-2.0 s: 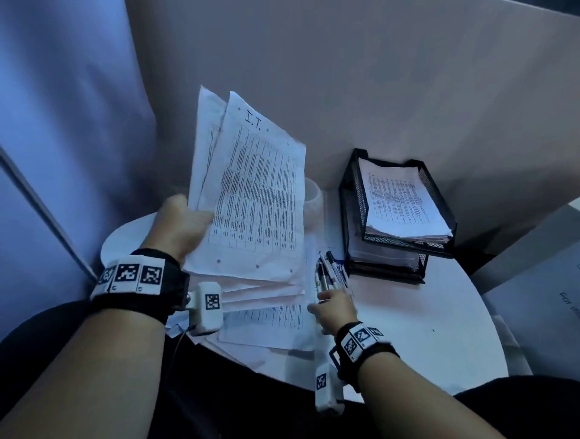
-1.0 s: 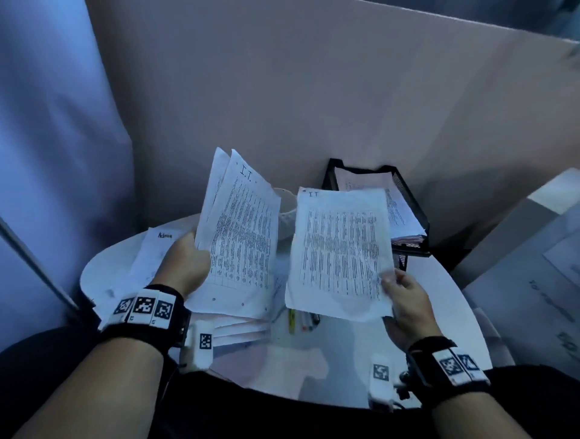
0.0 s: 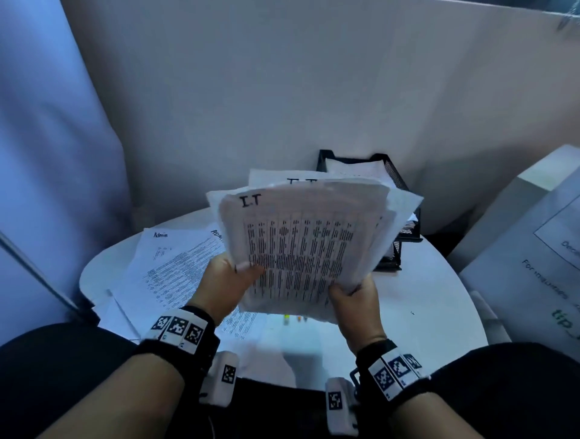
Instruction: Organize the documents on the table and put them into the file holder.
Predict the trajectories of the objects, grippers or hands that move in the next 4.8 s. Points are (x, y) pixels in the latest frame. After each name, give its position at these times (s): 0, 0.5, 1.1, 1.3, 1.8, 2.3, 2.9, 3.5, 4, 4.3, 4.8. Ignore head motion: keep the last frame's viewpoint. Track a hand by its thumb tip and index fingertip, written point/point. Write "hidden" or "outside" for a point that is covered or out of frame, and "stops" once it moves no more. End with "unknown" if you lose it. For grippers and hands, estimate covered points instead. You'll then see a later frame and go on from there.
stack of printed papers marked I.T.: (299, 249) (294, 298) (295, 280) (287, 269) (278, 273) (351, 259) (354, 247) (369, 251) stops
printed sheet marked I.T.: (240, 324) (240, 324) (240, 324) (240, 324) (240, 324) (240, 324) (240, 324) (240, 324) (240, 324) (242, 312) (278, 282)
left hand: (259, 269)/(260, 263) (256, 272)/(260, 256) (257, 277)/(258, 277) (250, 267)/(255, 270) (248, 263)/(249, 264) (249, 259)/(251, 259) (251, 267)/(254, 267) (223, 231)/(225, 230) (211, 239)/(214, 236) (205, 237)/(209, 235) (212, 257)/(213, 255)
right hand: (333, 288)/(336, 273) (342, 286)/(339, 276) (325, 296)/(327, 277) (322, 305)/(343, 287) (309, 325)/(303, 317) (358, 311)/(359, 297) (369, 247)/(366, 257) (313, 262)/(310, 262) (270, 293)/(278, 288) (268, 295)/(287, 284) (319, 264)/(314, 264)

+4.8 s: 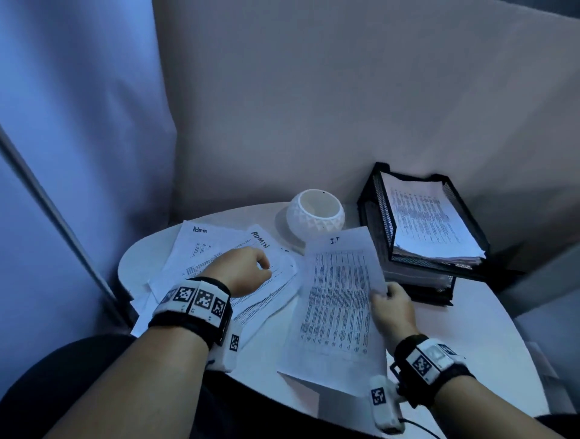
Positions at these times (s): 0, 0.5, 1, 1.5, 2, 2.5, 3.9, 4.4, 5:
printed sheet marked I.T.: (335, 308) (363, 319) (354, 315) (352, 317) (372, 324) hidden hidden hidden hidden
printed sheet marked ADMIN: (245, 285) (260, 276) (250, 273) (253, 284) (274, 265) (378, 322) (372, 307) (386, 312) hidden
printed sheet marked I.T.: (267, 306) (267, 306) (267, 306) (267, 306) (267, 306) (267, 306) (258, 265) (304, 248) (357, 304)
left hand: (269, 270)/(267, 267) (247, 273)/(245, 262) (240, 282)/(215, 246) (226, 268)/(224, 248) (238, 228)/(239, 233) (316, 282)/(312, 289) (234, 241)/(231, 246) (263, 253)/(259, 259) (308, 281)/(302, 272)
right hand: (376, 292)/(371, 291) (397, 305)/(388, 299) (381, 310)/(373, 302) (379, 309)/(372, 302) (404, 320)/(399, 309) (417, 308)/(389, 305) (405, 329)/(395, 313) (402, 330)/(393, 313) (383, 323)/(377, 314)

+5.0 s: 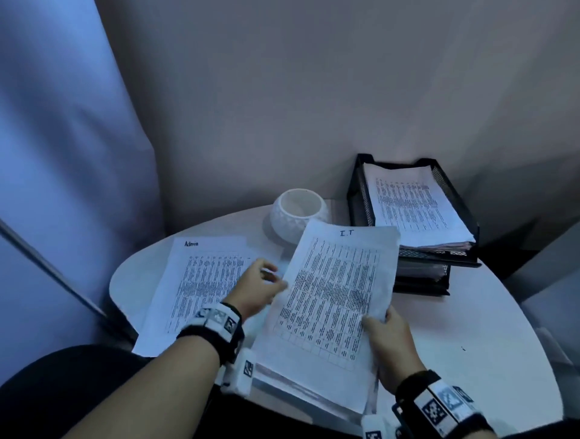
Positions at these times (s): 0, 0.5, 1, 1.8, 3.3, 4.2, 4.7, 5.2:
printed sheet marked I.T.: (328, 303) (336, 301) (328, 301) (382, 237) hidden hidden hidden hidden
printed sheet marked Admin: (199, 288) (208, 293) (233, 294) (327, 319) (350, 309) hidden hidden hidden
printed sheet marked IT: hidden (269, 270) (269, 270) (269, 270) (248, 279) (332, 350) (344, 359) (321, 331)
left hand: (283, 283)/(276, 275) (194, 292)/(166, 277) (194, 287)/(195, 288) (284, 293)/(286, 294) (216, 256)/(220, 263) (274, 303)/(266, 275) (283, 317)/(294, 302) (278, 300)/(280, 311)
right hand: (363, 320)/(357, 311) (369, 320)/(364, 314) (364, 320)/(360, 313) (371, 304)/(361, 301) (381, 317)/(376, 305) (378, 317)/(360, 310) (371, 334)/(369, 326) (363, 343)/(381, 322)

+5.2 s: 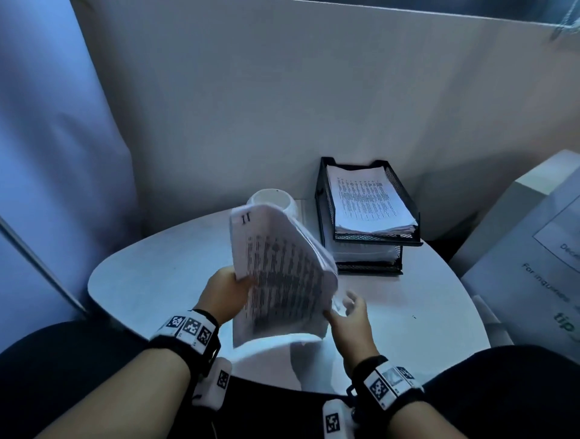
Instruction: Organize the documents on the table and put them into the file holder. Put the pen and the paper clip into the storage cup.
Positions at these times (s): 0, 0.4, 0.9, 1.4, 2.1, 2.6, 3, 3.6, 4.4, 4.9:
printed sheet marked IT: (281, 276) (279, 265) (341, 271) (331, 238) hidden hidden hidden hidden hidden hidden
white faceted cup: (272, 201) (272, 201) (272, 201) (272, 201) (272, 201) (265, 209) (256, 234) (238, 292) (235, 271) (237, 275)
left hand: (251, 276)/(254, 286) (248, 272)/(253, 271) (252, 256)/(253, 263) (257, 261)/(257, 265) (244, 247)/(246, 243) (235, 233)/(237, 232) (237, 242)/(244, 225) (235, 304)/(231, 298) (233, 285)/(229, 277) (235, 288)/(232, 279)
right hand: (325, 309)/(341, 292) (308, 320)/(305, 310) (353, 317)/(350, 311) (357, 260)/(354, 256) (275, 242)/(278, 237) (269, 225)/(267, 212) (263, 254)/(258, 242) (321, 296)/(314, 284) (330, 284)/(325, 274) (330, 292)/(330, 282)

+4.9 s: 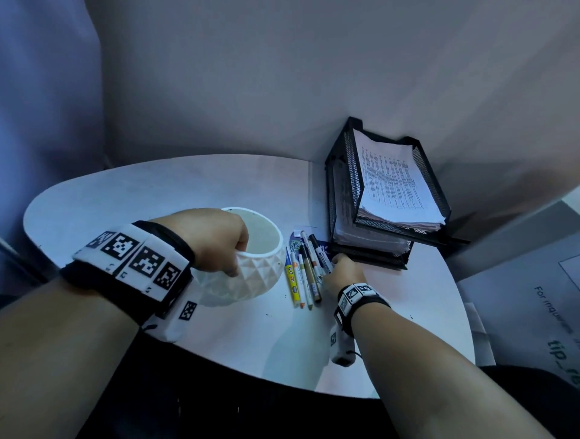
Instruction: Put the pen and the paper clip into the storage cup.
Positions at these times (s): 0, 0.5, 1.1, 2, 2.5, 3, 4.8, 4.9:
white faceted cup: (245, 254) (246, 261) (255, 266) (245, 239) (251, 252) (252, 253) (223, 254) (235, 247)
grey pen with black cap: (320, 253) (344, 241) (300, 244) (193, 431) hidden hidden hidden hidden
left hand: (238, 268)/(236, 257) (238, 275)/(238, 263) (235, 285)/(244, 275) (228, 259)/(234, 246) (233, 269)/(239, 259) (233, 269)/(239, 259) (198, 277)/(199, 270) (203, 276)/(206, 269)
right hand: (331, 278)/(332, 266) (341, 265)/(339, 263) (285, 242)/(291, 228) (279, 322)/(289, 319) (322, 269)/(321, 261) (332, 272)/(325, 266) (171, 414)/(171, 412) (183, 426)/(189, 424)

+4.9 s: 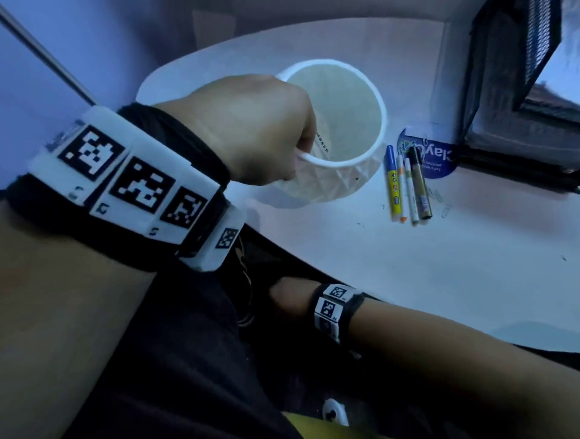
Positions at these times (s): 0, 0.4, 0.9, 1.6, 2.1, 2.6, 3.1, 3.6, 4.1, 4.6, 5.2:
white faceted cup: (331, 129) (323, 138) (315, 147) (337, 168) (345, 154) (340, 143) (338, 148) (342, 162) (336, 145) (328, 144) (324, 145)
brown marker with black cap: (420, 184) (420, 184) (420, 184) (420, 184) (420, 184) (418, 164) (420, 162) (430, 92) hidden hidden hidden
white marker: (411, 191) (411, 191) (411, 191) (411, 191) (411, 191) (411, 191) (410, 166) (430, 78) hidden hidden hidden
white pen with orange tip: (402, 188) (402, 188) (402, 188) (402, 188) (402, 188) (402, 188) (402, 188) (402, 188) (402, 188) (398, 174) (402, 165)
yellow marker with blue cap: (393, 182) (393, 182) (393, 182) (393, 182) (393, 182) (393, 182) (393, 182) (393, 182) (393, 182) (393, 182) (394, 165)

